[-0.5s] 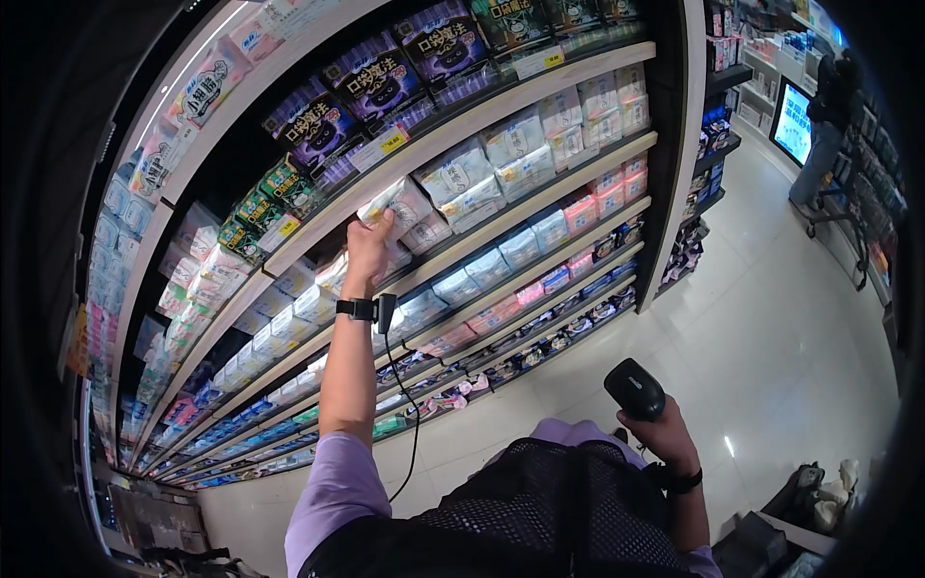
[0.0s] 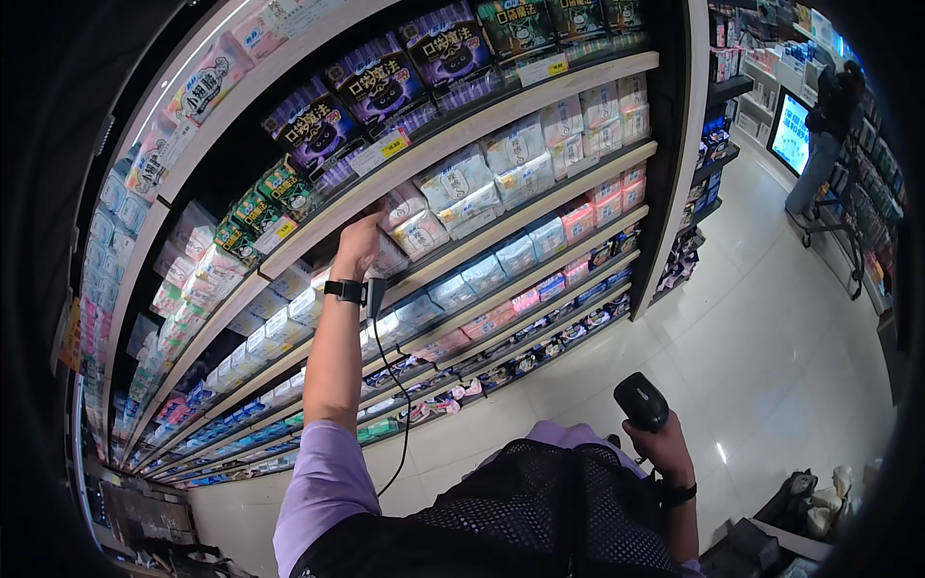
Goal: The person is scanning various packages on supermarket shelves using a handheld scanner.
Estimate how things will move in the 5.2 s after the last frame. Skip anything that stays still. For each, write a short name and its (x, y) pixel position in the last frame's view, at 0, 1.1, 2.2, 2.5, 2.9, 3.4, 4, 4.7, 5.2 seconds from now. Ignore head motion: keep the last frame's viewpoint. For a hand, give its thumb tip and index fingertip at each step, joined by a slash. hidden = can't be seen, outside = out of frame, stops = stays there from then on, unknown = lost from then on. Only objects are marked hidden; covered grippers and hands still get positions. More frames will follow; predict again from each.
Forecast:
black handheld barcode scanner: (642, 402) (634, 408) (684, 402) (691, 378) (731, 425) (713, 442) (754, 416) (766, 417) (781, 419)
light blue pad package: (548, 237) (548, 237) (548, 237) (548, 237) (548, 237) (548, 237) (548, 237) (554, 233) (614, 255)
left hand: (381, 201)/(384, 191) (398, 203)/(385, 212) (512, 354)/(505, 346) (497, 242)/(487, 229) (528, 259)/(516, 241) (595, 386)/(588, 380) (618, 269)/(614, 261) (557, 243)/(531, 216) (609, 281)/(596, 246)
right hand: (624, 427)/(628, 416) (617, 431)/(622, 424) (670, 413)/(676, 416) (681, 395)/(688, 397) (718, 431)/(722, 435) (702, 445)/(705, 449) (742, 416)/(744, 424) (754, 419)/(758, 425) (769, 420)/(773, 424)

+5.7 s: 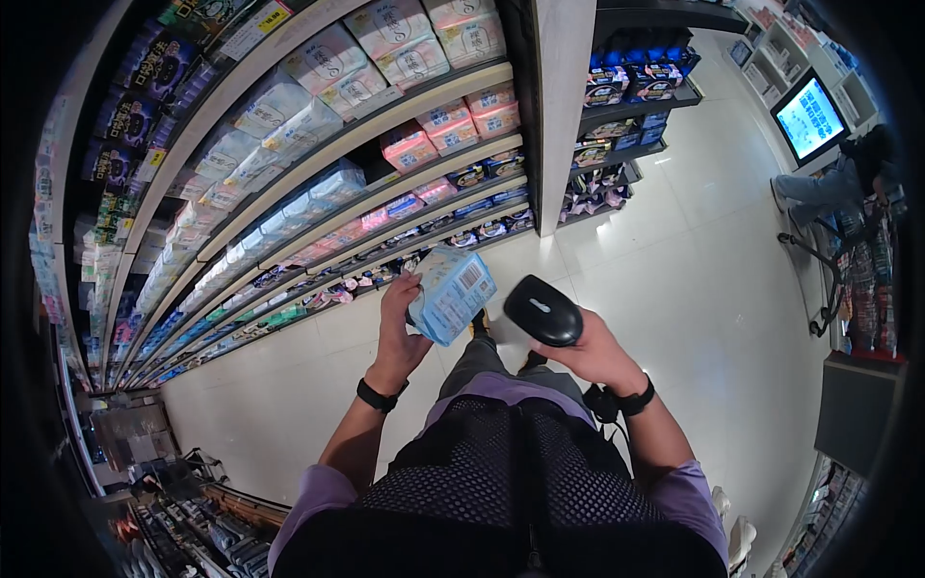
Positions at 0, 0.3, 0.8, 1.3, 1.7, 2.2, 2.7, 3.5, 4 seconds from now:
black handheld barcode scanner: (543, 312) (510, 296) (583, 310) (602, 335) (602, 331) (603, 340) (601, 346) (598, 364) (590, 368)
light blue pad package: (452, 295) (449, 291) (374, 200) (362, 181) (367, 168) (376, 168) stops
left hand: (443, 319)/(417, 285) (445, 315)/(420, 285) (370, 226)/(346, 188) (359, 201)/(339, 165) (363, 183)/(348, 143) (373, 169)/(358, 144) (398, 167)/(387, 131) (411, 159)/(399, 133) (430, 360)/(425, 351)
right hand: (536, 341)/(539, 315) (503, 328)/(501, 310) (566, 330)/(572, 330) (584, 345)/(590, 349) (584, 341)/(589, 345) (586, 352)/(590, 356) (583, 354)/(588, 359) (580, 369)/(584, 374) (576, 378)/(582, 380)

